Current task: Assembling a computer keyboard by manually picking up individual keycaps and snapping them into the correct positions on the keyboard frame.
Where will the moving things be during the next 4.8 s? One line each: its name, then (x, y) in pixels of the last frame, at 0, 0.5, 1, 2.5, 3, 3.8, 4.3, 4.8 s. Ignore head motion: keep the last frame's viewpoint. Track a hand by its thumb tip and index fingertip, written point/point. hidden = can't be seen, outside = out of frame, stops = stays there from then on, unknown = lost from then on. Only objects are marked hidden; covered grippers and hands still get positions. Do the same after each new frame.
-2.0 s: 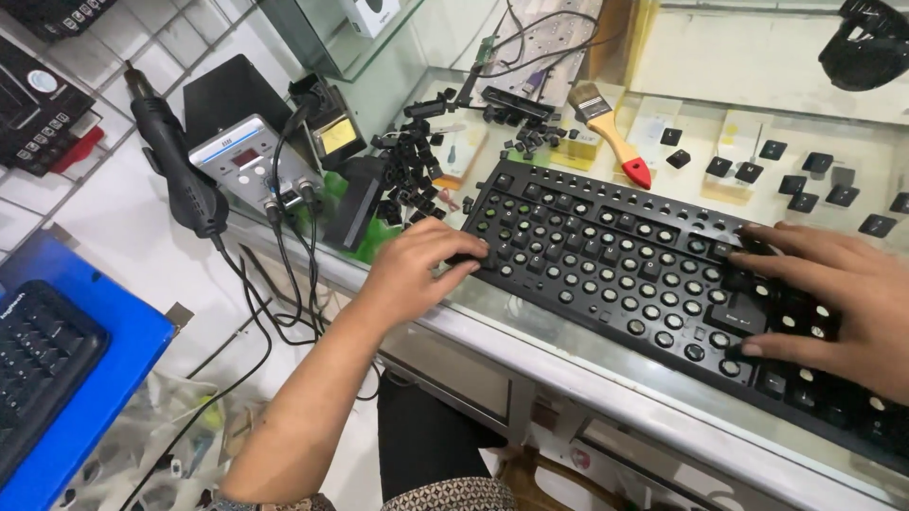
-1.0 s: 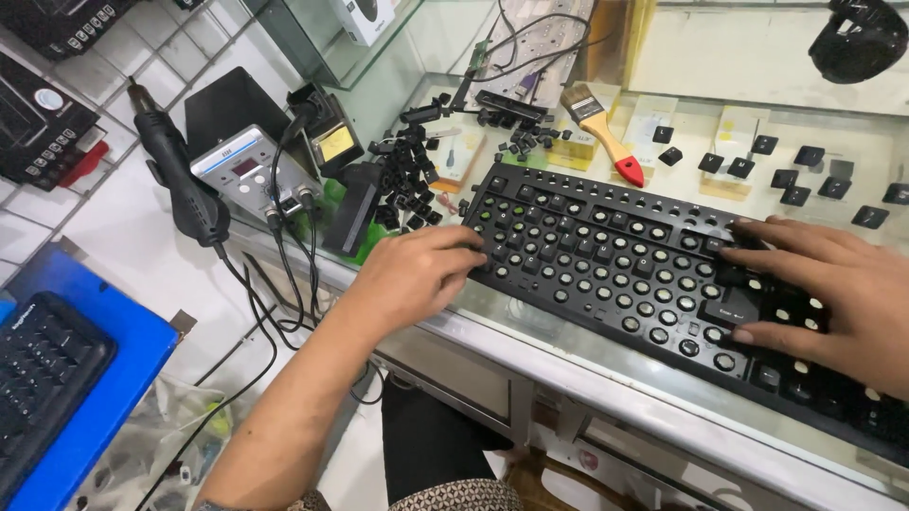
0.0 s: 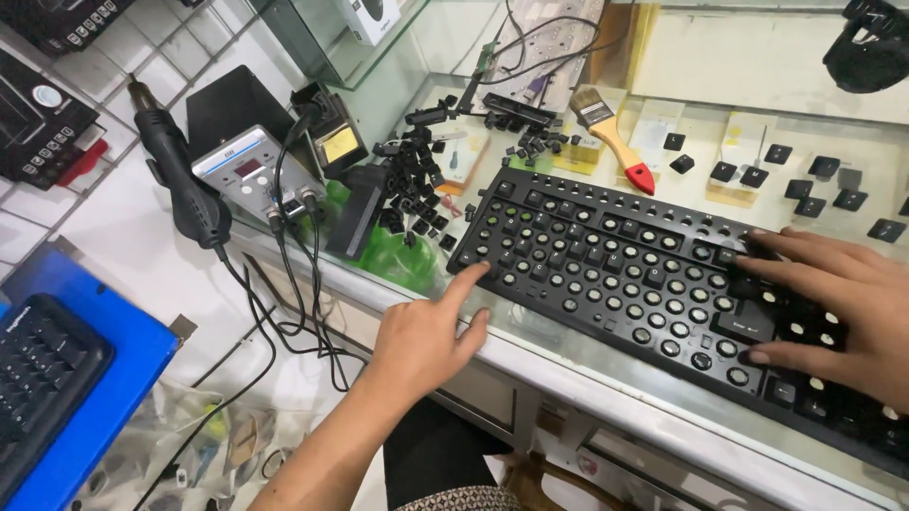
black keycap: (483, 271) (485, 267) (494, 277) (511, 279) stops
left hand: (481, 313)/(483, 265) (481, 282)/(487, 252) (501, 291)/(501, 262) (499, 285)/(516, 270) (500, 283)/(516, 272) (505, 289)/(517, 269) (503, 283)/(506, 277) (501, 284)/(508, 272)

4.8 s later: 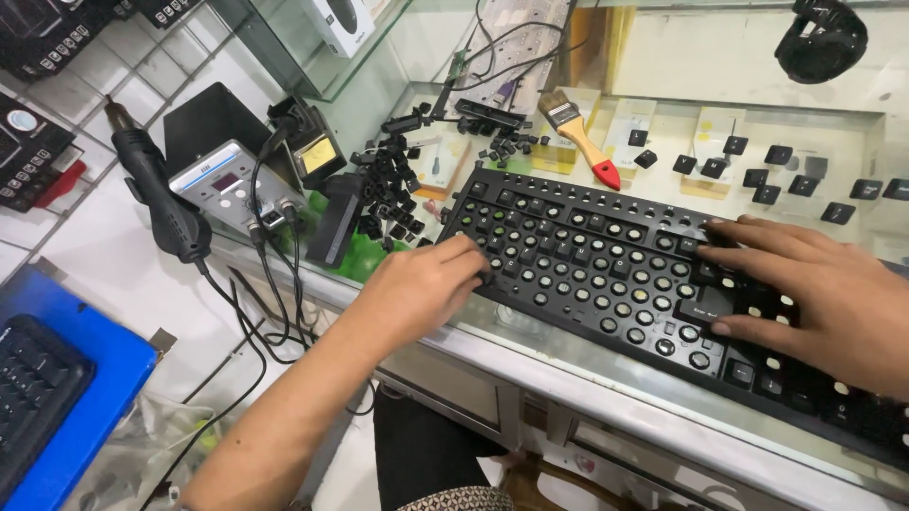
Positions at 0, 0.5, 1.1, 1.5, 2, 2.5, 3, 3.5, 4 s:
black keycap: (483, 277) (482, 271) (457, 262) (462, 264) (460, 263) (460, 262) (461, 264) (445, 264) (450, 263)
left hand: (476, 280)/(482, 267) (478, 277)/(487, 263) (453, 269)/(458, 257) (458, 264)/(458, 263) (454, 266)/(460, 260) (450, 261)/(456, 260) (453, 262)/(456, 264) (433, 249)/(455, 242) (442, 280)/(445, 247)

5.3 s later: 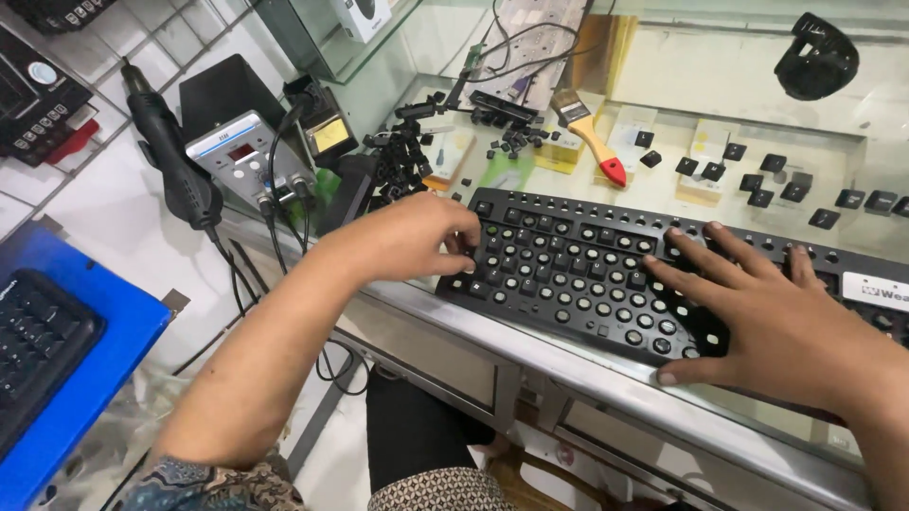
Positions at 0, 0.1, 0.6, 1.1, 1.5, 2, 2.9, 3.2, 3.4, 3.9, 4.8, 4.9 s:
black keycap: (473, 254) (490, 281) (499, 296) (502, 295) (504, 294) (507, 288) (512, 278) stops
black keycap: hidden hidden hidden hidden hidden hidden hidden hidden hidden (430, 166) (478, 187) (512, 205)
left hand: (469, 271)/(470, 257) (483, 295)/(487, 280) (487, 303)/(474, 297) (490, 293)/(492, 317) (474, 288)/(486, 284) (467, 299)/(485, 302) (404, 160)/(423, 157) (428, 171)/(418, 165) (419, 173)/(432, 174) (417, 174)/(421, 172) (474, 193)/(477, 183) (506, 213)/(507, 202)
right hand: (656, 379)/(645, 255) (656, 382)/(645, 252) (651, 383)/(645, 253) (650, 381)/(644, 252) (655, 380)/(648, 254) (649, 382)/(643, 252) (653, 369)/(662, 246) stops

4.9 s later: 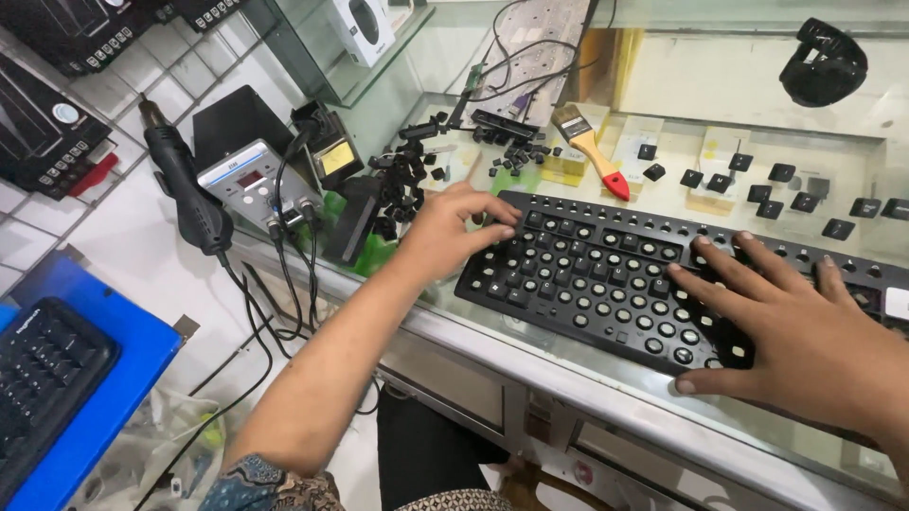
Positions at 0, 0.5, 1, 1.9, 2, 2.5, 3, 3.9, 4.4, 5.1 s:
black keycap: (517, 224) (531, 232) (533, 234) (533, 237) (533, 237) hidden hidden hidden hidden hidden
black keycap: hidden hidden hidden hidden (425, 139) (593, 238) (672, 274) (699, 268) (692, 279) (535, 280)
left hand: (511, 232)/(512, 221) (526, 240)/(527, 235) (527, 244)/(531, 237) (408, 147)/(427, 141) (404, 148)/(426, 143) (582, 241)/(593, 230) (656, 271)/(663, 261) (674, 292)/(694, 245) (677, 295)/(690, 253) (527, 286)/(533, 272)
right hand: (670, 389)/(669, 264) (670, 388)/(668, 264) (670, 388)/(670, 265) (675, 390)/(674, 267) (673, 389)/(671, 267) (666, 318)/(665, 259) (700, 290)/(686, 269) (725, 284)/(715, 243) (701, 300)/(710, 276) (664, 339)/(651, 269)

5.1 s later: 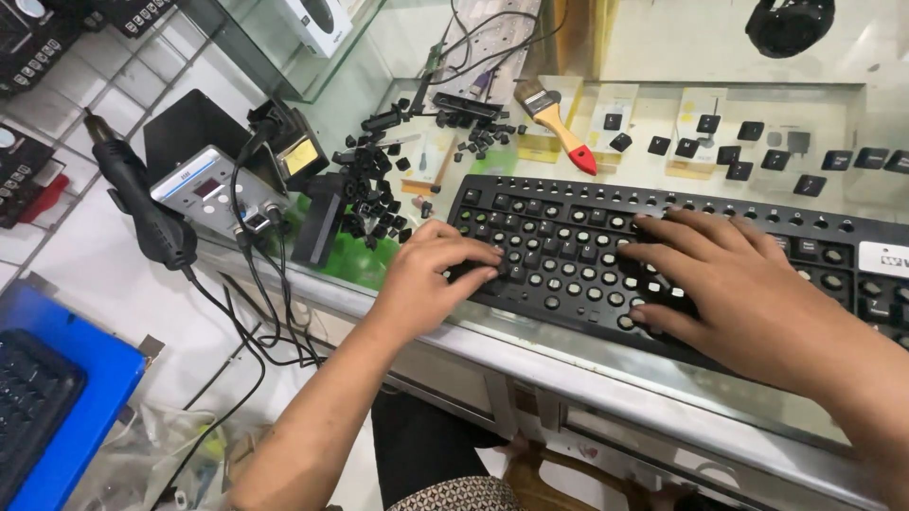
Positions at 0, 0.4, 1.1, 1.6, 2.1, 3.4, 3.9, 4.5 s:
black keycap: hidden hidden hidden (409, 160) (641, 246) (885, 174) hidden hidden
black keycap: hidden hidden hidden hidden hidden hidden (390, 143) (571, 185)
left hand: (494, 274)/(499, 259) (494, 278)/(501, 269) (476, 279)/(488, 280) (391, 168)/(410, 162) (600, 250)/(600, 230) (451, 107)/(457, 106) (392, 159)/(387, 149) (562, 185)/(575, 176)
right hand: (635, 317)/(619, 246) (631, 316)/(618, 245) (635, 313)/(620, 251) (648, 303)/(632, 243) (645, 274)/(647, 249) (867, 202)/(883, 171) (845, 169)/(864, 138) (691, 242)/(690, 208)

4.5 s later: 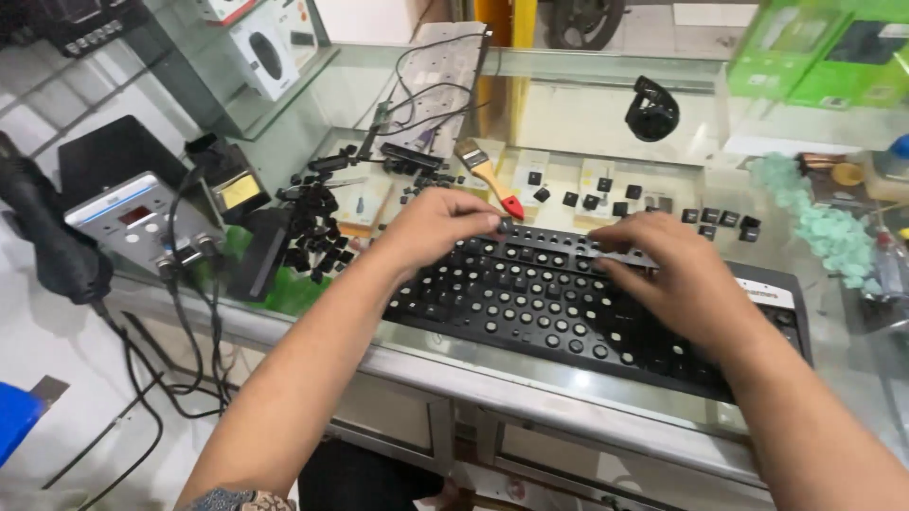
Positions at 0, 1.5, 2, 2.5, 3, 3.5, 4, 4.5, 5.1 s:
black keycap: (504, 223) (665, 338) (662, 336) (663, 334) (661, 334) (664, 336) stops
left hand: (498, 222)/(507, 216) (551, 244)/(549, 233) (551, 243)/(547, 235) (550, 245)/(547, 235) (550, 248)/(545, 235) (549, 247)/(547, 236) (550, 249)/(548, 237) (558, 248)/(544, 236) (547, 250)/(550, 235)
right hand: (598, 268)/(595, 242) (674, 344)/(663, 328) (669, 344)/(667, 331) (673, 340)/(672, 331) (669, 341)/(663, 327) (669, 343)/(669, 332) (674, 342)/(671, 332) stops

